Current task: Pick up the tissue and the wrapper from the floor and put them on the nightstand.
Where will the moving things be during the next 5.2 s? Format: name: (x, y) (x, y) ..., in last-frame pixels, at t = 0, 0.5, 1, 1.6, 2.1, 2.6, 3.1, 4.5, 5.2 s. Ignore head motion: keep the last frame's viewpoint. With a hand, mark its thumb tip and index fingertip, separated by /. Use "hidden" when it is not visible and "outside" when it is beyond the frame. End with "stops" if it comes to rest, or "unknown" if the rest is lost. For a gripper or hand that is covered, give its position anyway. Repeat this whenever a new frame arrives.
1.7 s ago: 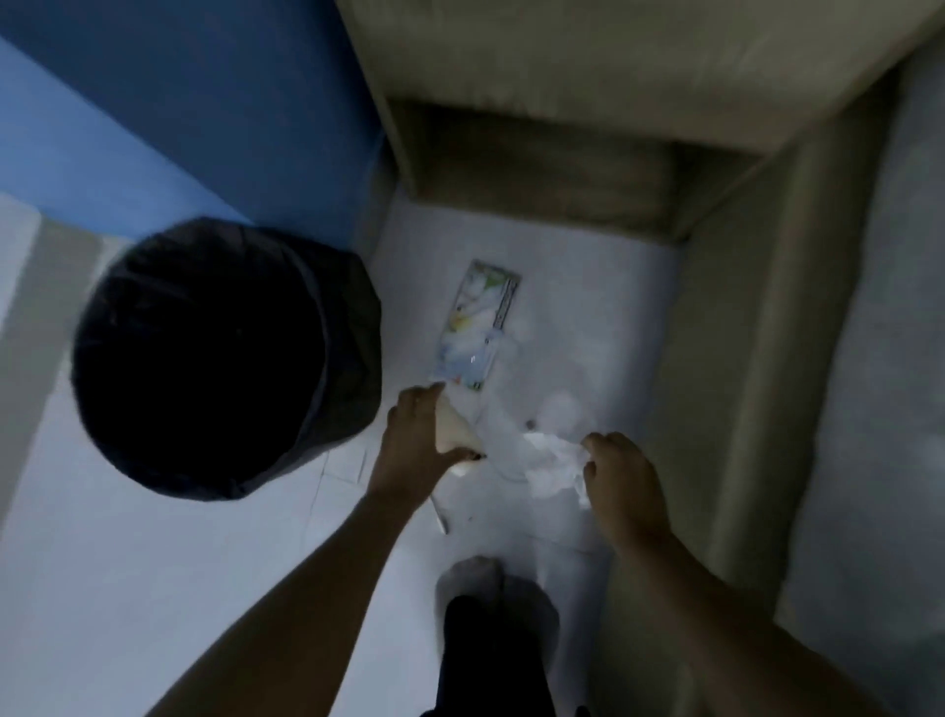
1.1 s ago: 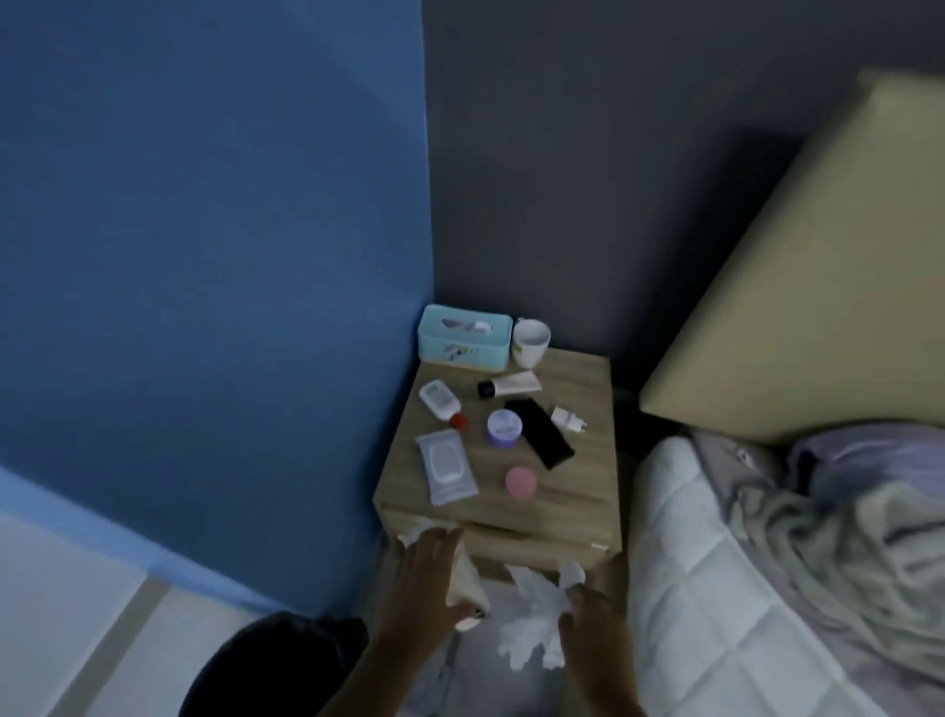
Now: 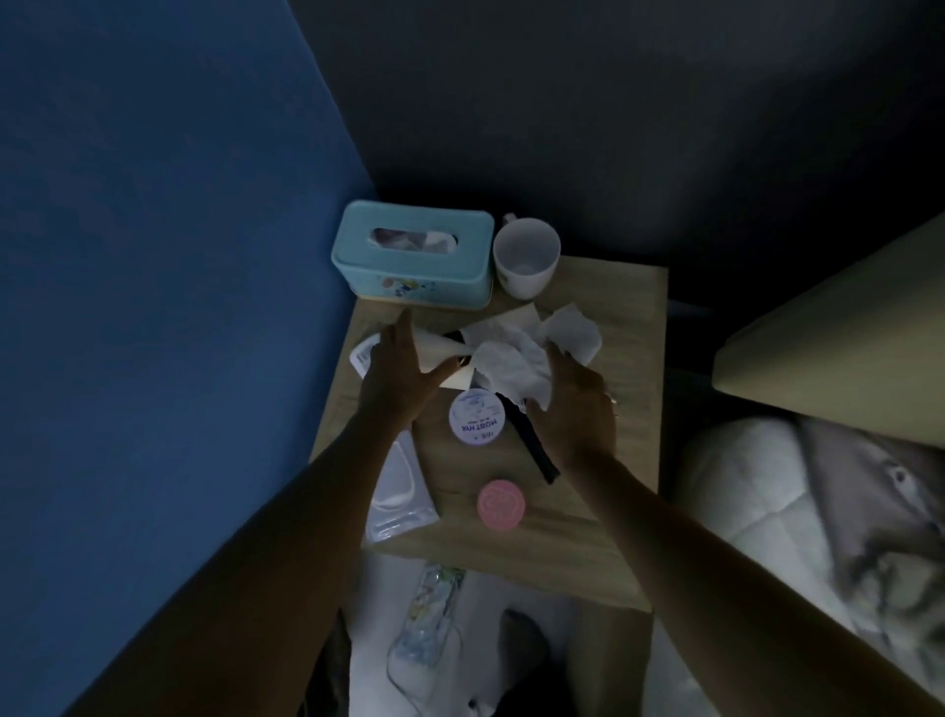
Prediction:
crumpled white tissue: (524, 359) (537, 396) stops
colorful scissors wrapper: (428, 614) (428, 614) (428, 614) (428, 614) (414, 635) outside outside (415, 465) (430, 477)
white USB cable: (393, 673) (393, 673) (393, 673) (393, 673) (468, 669) (525, 596) (567, 521) (488, 397) (494, 405)
left hand: (457, 361)/(404, 309) (426, 448)/(378, 387) outside/(339, 657) (446, 613)/(413, 571) (422, 625)/(406, 608) outside outside (394, 453)/(383, 446) (369, 388)/(365, 395)
right hand: (527, 400)/(551, 343) (530, 472)/(563, 412) (474, 715)/(503, 669) (453, 651)/(473, 625) (480, 687)/(475, 691) outside unknown

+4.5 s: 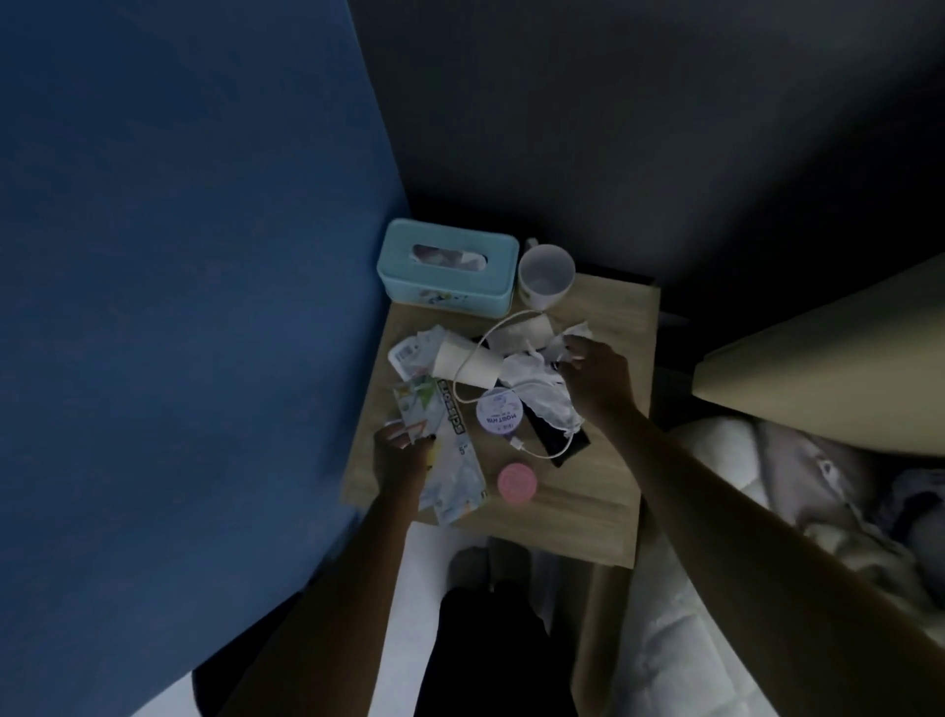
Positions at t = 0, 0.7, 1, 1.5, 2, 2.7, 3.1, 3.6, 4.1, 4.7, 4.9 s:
white paper cup stuffed with tissue: (467, 362) (467, 362) (467, 362) (467, 362) (467, 362) (467, 362) (455, 365) (444, 349) (439, 341) (385, 366) (371, 441)
crumpled white tissue: (540, 384) (540, 384) (540, 384) (540, 384) (540, 384) (540, 384) (540, 384) (548, 392) (550, 386) (505, 402) (491, 455)
left hand: (432, 438)/(424, 432) (419, 386)/(415, 392) (393, 382)/(398, 389) (402, 399)/(408, 397) (466, 463)/(465, 461) (519, 516)/(514, 516) (445, 406)/(437, 393) (454, 332)/(430, 321) (452, 336)/(434, 346) (425, 401)/(407, 407) (407, 485)/(391, 491)
right hand: (562, 361)/(564, 340) (538, 337)/(542, 336) (536, 330)/(543, 352) (488, 337)/(496, 351) (519, 399)/(528, 406) (573, 436)/(571, 432) (521, 380)/(519, 349) (521, 361)/(515, 342) (518, 345)/(519, 356) (497, 359)/(487, 363) (459, 429)/(450, 440)

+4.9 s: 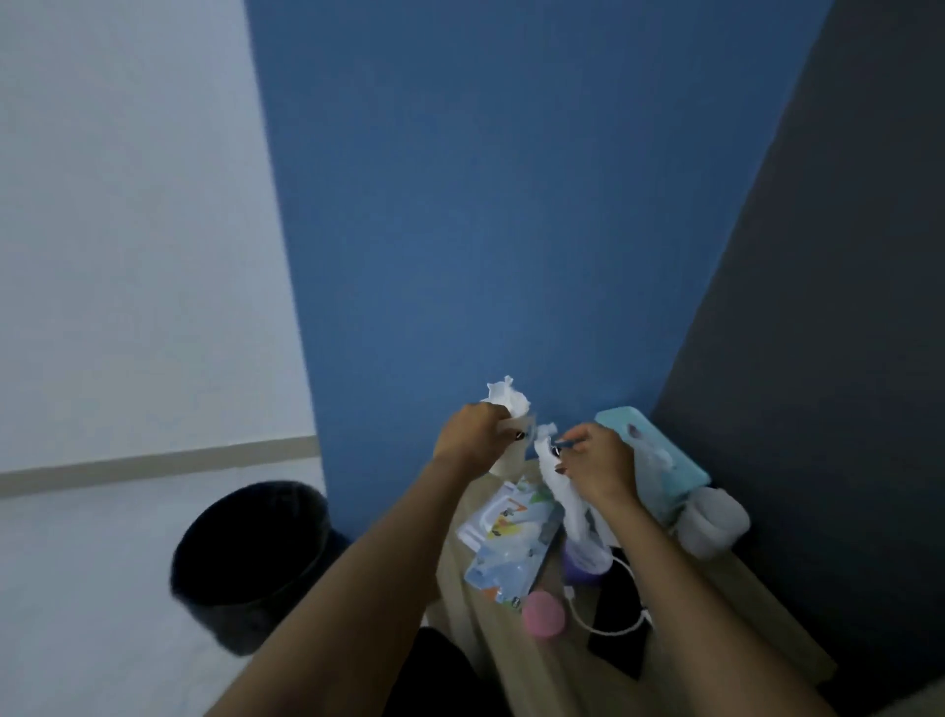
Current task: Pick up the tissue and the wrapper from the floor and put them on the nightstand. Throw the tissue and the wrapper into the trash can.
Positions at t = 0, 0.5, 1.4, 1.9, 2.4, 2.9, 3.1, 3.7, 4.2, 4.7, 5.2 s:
white paper cup stuffed with tissue: (509, 432) (208, 562) (214, 552) (226, 575) hidden hidden hidden hidden hidden hidden hidden
crumpled white tissue: (569, 500) (312, 601) (271, 559) (268, 586) (265, 578) stops
colorful scissors wrapper: (515, 543) (515, 543) (515, 543) (515, 543) (515, 543) (515, 543) (515, 543) (514, 529) (523, 504) (381, 524) (258, 547)
left hand: (518, 432)/(502, 435) (181, 581)/(190, 581) (212, 546)/(213, 558) (226, 574)/(227, 578) (217, 544)/(221, 551) (405, 526)/(402, 521) (436, 517)/(427, 499) (448, 518)/(453, 481) (447, 510)/(448, 480) (276, 525)/(272, 528) (164, 553)/(151, 544)
right hand: (570, 453)/(562, 445) (301, 547)/(281, 550) (258, 503)/(249, 501) (259, 536)/(259, 530) (277, 534)/(273, 531) (506, 515)/(505, 509) (515, 530)/(523, 527) (476, 536)/(530, 496) (486, 516)/(530, 468) (377, 542)/(390, 539) (232, 551)/(253, 542)

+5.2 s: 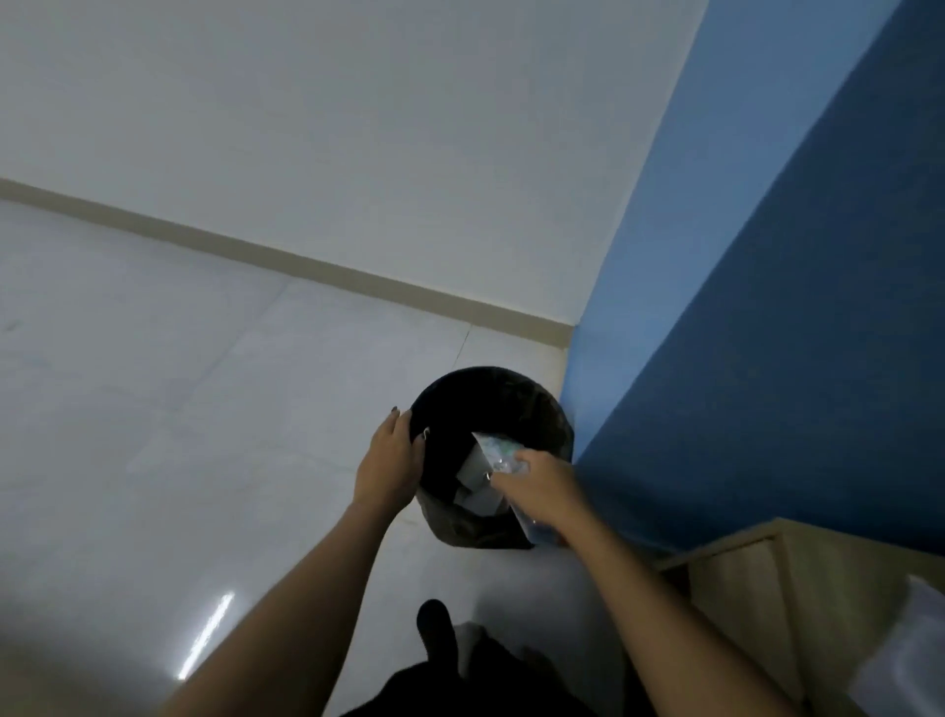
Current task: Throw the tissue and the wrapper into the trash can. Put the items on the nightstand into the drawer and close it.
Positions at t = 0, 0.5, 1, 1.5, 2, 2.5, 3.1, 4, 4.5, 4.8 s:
colorful scissors wrapper: (511, 473) (473, 478) (472, 485) stops
wooden nightstand drawer: (738, 614) (738, 614) (738, 614) (738, 614) (738, 614) (738, 614) outside outside outside outside
left hand: (421, 431)/(409, 409) (424, 434)/(408, 407) (425, 449)/(405, 416) (510, 549)/(482, 474) outside outside/(740, 714) outside/(747, 687) outside/(746, 670) outside/(604, 621) outside/(593, 623)
right hand: (491, 475)/(507, 464) (448, 467)/(468, 458) (465, 480)/(475, 466) (645, 664)/(651, 624) outside outside outside outside outside outside

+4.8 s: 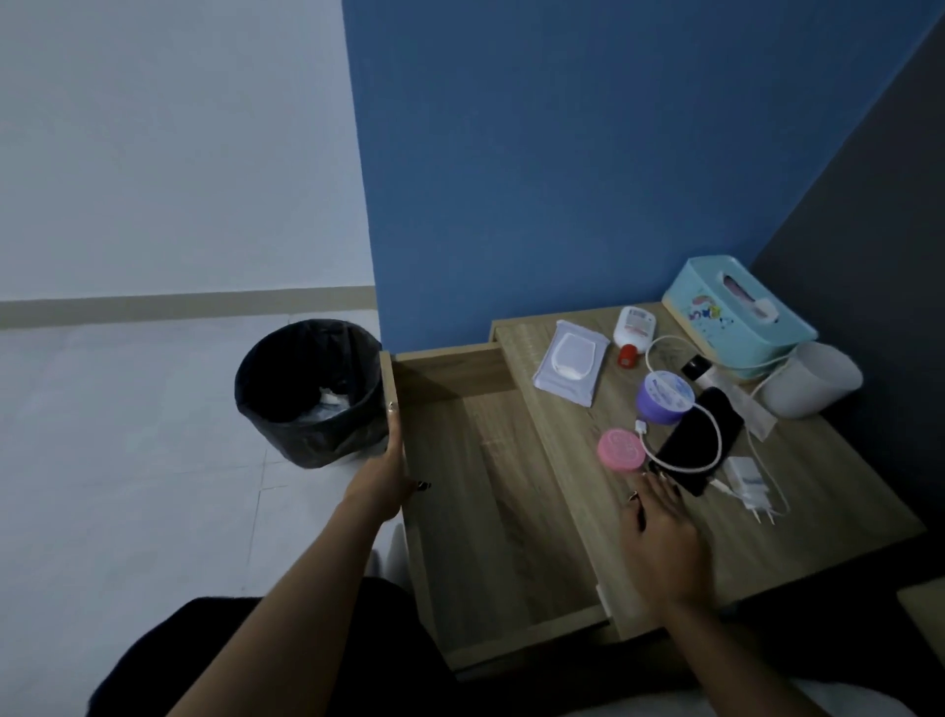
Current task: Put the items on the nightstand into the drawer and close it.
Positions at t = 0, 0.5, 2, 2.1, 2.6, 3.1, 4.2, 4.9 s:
pale wet wipes pack: (570, 362) (571, 355) (431, 419) (429, 417) (432, 428) stops
round pink tin: (620, 449) (620, 449) (620, 449) (620, 449) (616, 447) (612, 444) (460, 406) (468, 407)
left hand: (424, 488)/(388, 401) (401, 395)/(377, 383) (398, 389)/(383, 373) (397, 389)/(384, 374) (402, 388)/(383, 377) (408, 386)/(387, 375) (401, 390)/(383, 372) (399, 391)/(381, 377)
right hand: (636, 501)/(632, 488) (541, 369)/(574, 338) (414, 446)/(435, 405) (410, 438)/(429, 398) (567, 410)/(575, 393) (595, 451)/(612, 414) (456, 406)/(458, 399) (575, 348)/(577, 321)

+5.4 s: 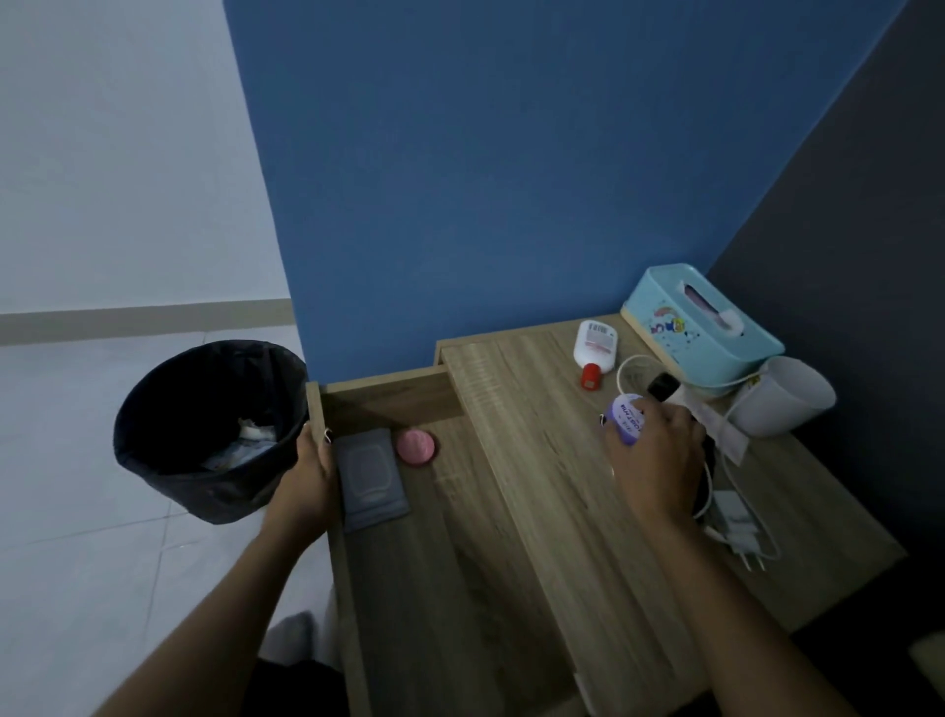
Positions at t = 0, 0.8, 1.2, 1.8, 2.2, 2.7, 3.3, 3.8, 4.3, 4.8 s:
purple jar with white label: (628, 418) (619, 411) (449, 407) (424, 483) (413, 480) (433, 483) stops
flat black case: (706, 470) (706, 470) (706, 470) (706, 470) (706, 470) (706, 470) (670, 440) (620, 420) (498, 421) (373, 547)
right hand: (611, 422)/(644, 406) (596, 417)/(633, 393) (431, 428)/(450, 374) (422, 490)/(418, 454) (394, 494)/(408, 433) (601, 399)/(602, 400) (647, 463)/(699, 430) (619, 445)/(653, 396) (496, 431)/(520, 384) (379, 565)/(389, 524)

